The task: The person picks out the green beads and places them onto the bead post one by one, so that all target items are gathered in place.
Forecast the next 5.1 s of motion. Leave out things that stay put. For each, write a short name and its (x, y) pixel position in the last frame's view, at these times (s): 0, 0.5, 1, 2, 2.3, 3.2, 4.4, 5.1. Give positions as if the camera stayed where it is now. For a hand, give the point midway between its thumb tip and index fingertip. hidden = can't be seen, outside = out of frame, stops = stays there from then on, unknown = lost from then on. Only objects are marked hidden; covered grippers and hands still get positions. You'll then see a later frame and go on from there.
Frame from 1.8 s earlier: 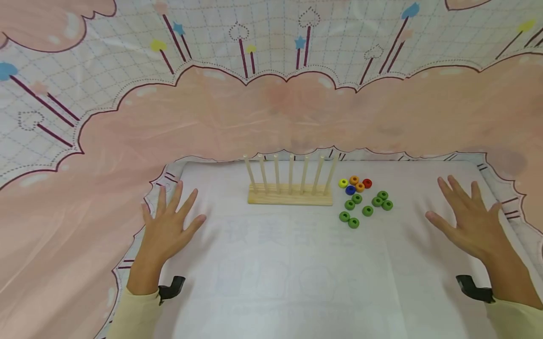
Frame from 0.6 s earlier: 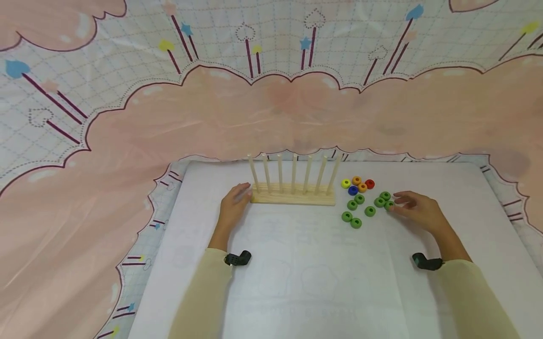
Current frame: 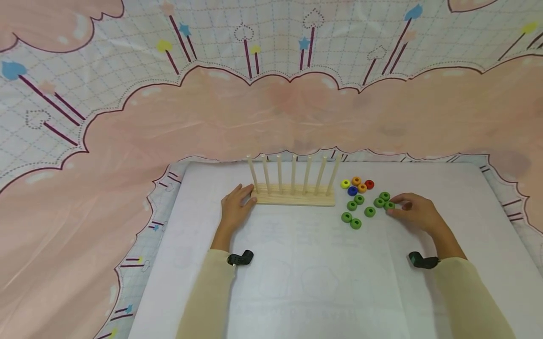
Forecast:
green wooden bead: (389, 206) (390, 204) (390, 191) (368, 174) (360, 169) (345, 153) (340, 157) (339, 159)
right hand: (382, 206) (382, 204) (382, 191) (360, 173) (353, 168) (337, 152) (333, 156) (332, 159)

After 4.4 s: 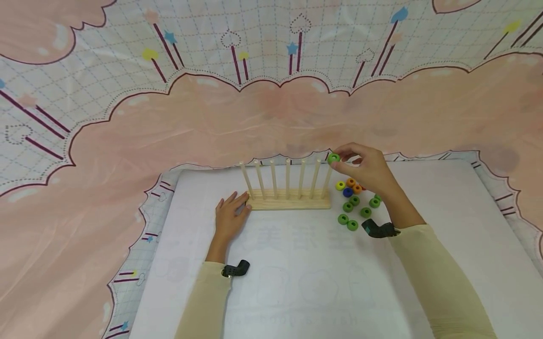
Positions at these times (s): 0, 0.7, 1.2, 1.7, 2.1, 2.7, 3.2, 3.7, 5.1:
green wooden bead: (333, 159) (333, 162) (332, 166) (325, 196) stops
right hand: (326, 159) (325, 162) (324, 167) (330, 164) (345, 170) (373, 182) (376, 190) stops

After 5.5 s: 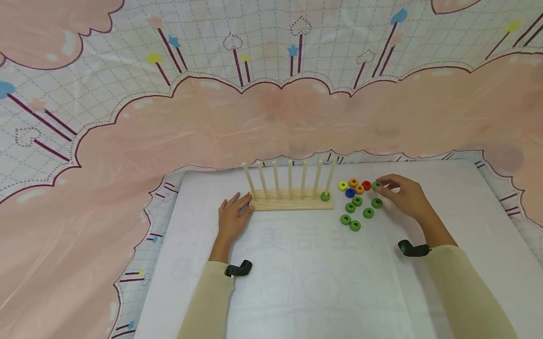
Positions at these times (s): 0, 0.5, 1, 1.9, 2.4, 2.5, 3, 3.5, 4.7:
green wooden bead: (377, 186) (368, 176) (356, 164) (335, 150) (332, 154) (332, 155) (335, 155) (334, 160) (334, 161)
right hand: (370, 185) (362, 175) (349, 162) (329, 150) (326, 152) (326, 153) (329, 154) (327, 160) (328, 160)

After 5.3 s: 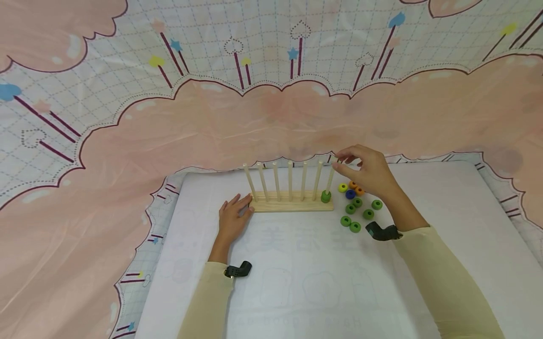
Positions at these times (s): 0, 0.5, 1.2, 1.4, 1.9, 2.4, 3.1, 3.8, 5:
green wooden bead: (377, 204) (377, 204) (377, 204) (377, 204) (377, 204) (377, 204) (366, 189) (347, 167) (334, 163)
right hand: (329, 162) (342, 175) (365, 194) (366, 198) (368, 205) (370, 206) (358, 190) (340, 167) (326, 163)

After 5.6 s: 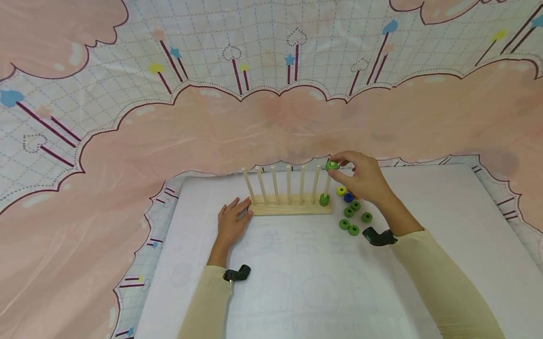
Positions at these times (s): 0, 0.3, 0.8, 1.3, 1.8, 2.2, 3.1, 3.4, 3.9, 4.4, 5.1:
green wooden bead: (332, 166) (332, 166) (325, 195) stops
green wooden bead: (367, 218) (367, 218) (367, 218) (367, 218) (367, 218) (367, 218) (367, 218) (367, 217) (367, 217) (367, 215) (365, 201)
right hand: (324, 166) (324, 166) (325, 167) (338, 178) (351, 190) (359, 199) (362, 215) (361, 217) (361, 219) (360, 216) (358, 201)

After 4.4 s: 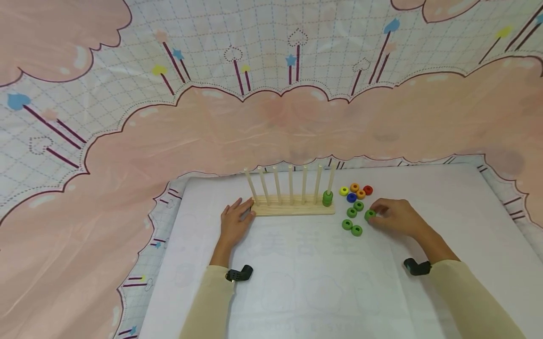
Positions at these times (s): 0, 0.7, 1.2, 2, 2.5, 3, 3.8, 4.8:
green wooden bead: (370, 215) (368, 200) (366, 188) (354, 172) (344, 163) (336, 162) (335, 166) (329, 191)
right hand: (363, 216) (361, 201) (359, 188) (347, 173) (337, 164) (329, 162) (327, 168) (328, 168)

